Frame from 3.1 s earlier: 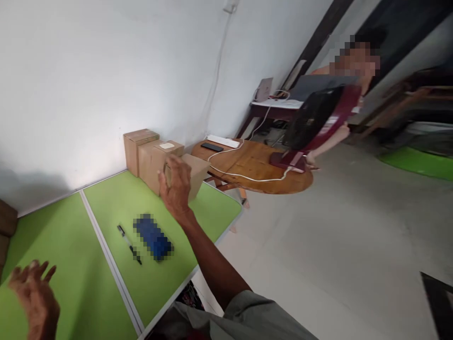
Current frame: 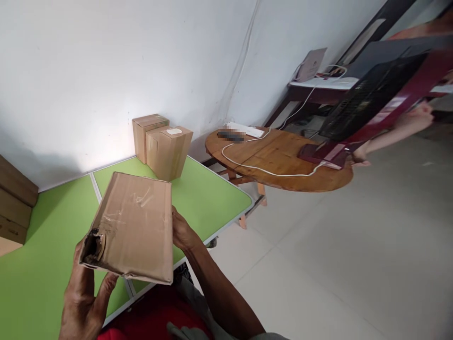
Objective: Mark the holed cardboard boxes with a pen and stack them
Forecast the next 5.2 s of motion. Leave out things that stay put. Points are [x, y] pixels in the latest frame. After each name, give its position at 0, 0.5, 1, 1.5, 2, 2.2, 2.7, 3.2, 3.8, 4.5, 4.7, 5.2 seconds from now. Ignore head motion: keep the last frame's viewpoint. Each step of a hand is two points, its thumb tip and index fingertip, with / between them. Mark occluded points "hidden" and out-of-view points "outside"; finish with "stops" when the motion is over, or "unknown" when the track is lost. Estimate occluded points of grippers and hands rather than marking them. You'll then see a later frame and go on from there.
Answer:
cardboard box with a torn corner hole: [132, 227] [75, 249] [78, 256] [88, 279] [90, 290] [83, 291] [95, 284] [96, 280] [94, 287] [95, 282] stops
black and clear pen: [121, 220] [121, 220] [121, 220] [121, 220] [121, 220] [121, 220] [130, 221] [151, 205] [122, 231] [138, 198] [123, 221] [129, 238]
left hand: [116, 268]/[104, 240] [53, 264]/[55, 243] unknown

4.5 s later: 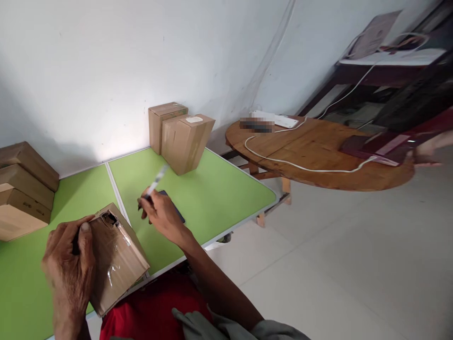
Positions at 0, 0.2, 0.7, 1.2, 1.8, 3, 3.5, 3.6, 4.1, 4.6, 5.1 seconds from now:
cardboard box with a torn corner hole: [115, 259] [116, 257] [116, 258] [115, 260] [109, 278] [121, 261] [118, 271] [113, 274] [75, 253] [36, 271] outside
black and clear pen: [154, 185] [137, 208] [144, 223] stops
smartphone: [174, 208] [174, 208] [165, 206] [166, 215] [139, 249] [167, 215] [166, 220] [164, 221] [167, 219] stops
left hand: [84, 225]/[96, 223] [83, 225]/[94, 222] [85, 227]/[95, 221] [86, 227]/[97, 222] [87, 229]/[96, 226] [94, 233]/[102, 225] [94, 242]/[98, 234] [86, 250]/[93, 240] [18, 301]/[38, 287] [20, 303]/[20, 283] [31, 269]/outside
right hand: [138, 203]/[138, 207] [142, 223]/[142, 223] [158, 224]/[166, 211] [164, 224]/[168, 220] [152, 271]/[130, 248] [165, 214]/[170, 220] [173, 221]/[178, 224] [162, 231]/[167, 237] [96, 248]/[90, 234] [63, 314]/[75, 237] [32, 288]/[29, 244]

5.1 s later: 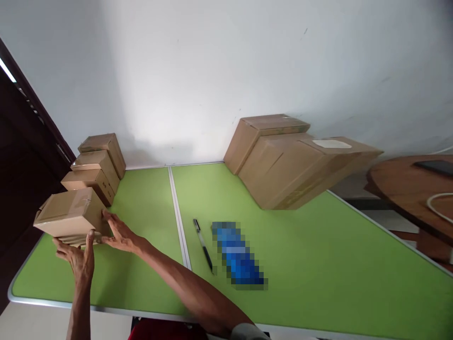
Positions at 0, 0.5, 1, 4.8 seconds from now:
cardboard box with a torn corner hole: [72, 215] hidden hidden [101, 205]
cardboard box with a round hole and white label: [311, 172] [311, 172] [311, 172] [163, 271]
right hand: [93, 245]/[98, 209] [139, 233]/[139, 219] [368, 133]/[387, 117] [140, 242]/[157, 214]

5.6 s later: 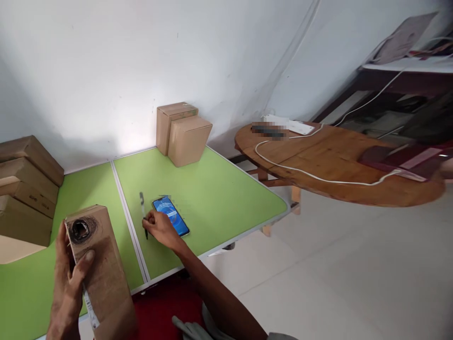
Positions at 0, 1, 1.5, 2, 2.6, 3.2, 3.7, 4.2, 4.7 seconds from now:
cardboard box with a round hole and white label: [103, 269] [122, 269] [123, 267] [115, 266] [113, 268] [116, 272] [132, 316] [132, 317] [116, 276]
black and clear pen: [144, 213] [136, 226] [156, 205] [141, 201] [143, 212] stops
smartphone: [172, 216] [172, 216] [172, 216] [172, 216] [165, 214] [174, 238] [99, 267] [104, 265] [171, 214]
left hand: [90, 242]/[68, 219] [109, 234]/[87, 211] [109, 237]/[88, 212] [97, 242]/[83, 218] [96, 244]/[79, 222] [99, 251]/[84, 227] [101, 260]/[88, 231] [100, 259]/[87, 231] [95, 251]/[85, 233]
right hand: [145, 220]/[146, 222] [109, 234]/[109, 231] [132, 200]/[132, 205] [144, 213]/[144, 213] [165, 228]/[175, 218] [170, 240]/[172, 236] [112, 296]/[102, 240] [114, 294]/[100, 247] [171, 208]/[178, 215]

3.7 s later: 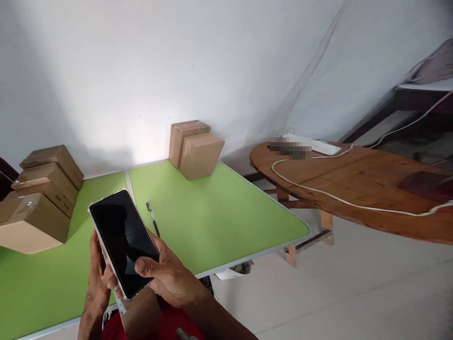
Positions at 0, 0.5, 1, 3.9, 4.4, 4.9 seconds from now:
cardboard box with a round hole and white label: [138, 314] [137, 313] [123, 275] outside hidden hidden
smartphone: [125, 243] [127, 246] [181, 223] [189, 225] stops
left hand: [115, 255]/[104, 229] [114, 254]/[103, 229] [110, 247]/[100, 231] [48, 260]/outside unknown
right hand: [128, 276]/[119, 234] [130, 275]/[117, 240] [181, 217]/[188, 226] [88, 235]/[92, 246] [150, 191]/[151, 190] [191, 151]/[199, 140]

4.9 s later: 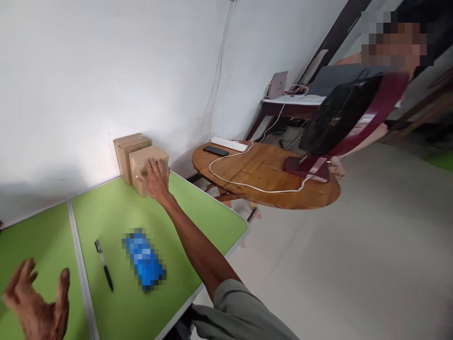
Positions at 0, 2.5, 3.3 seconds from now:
plain cardboard box: [149, 170] hidden outside

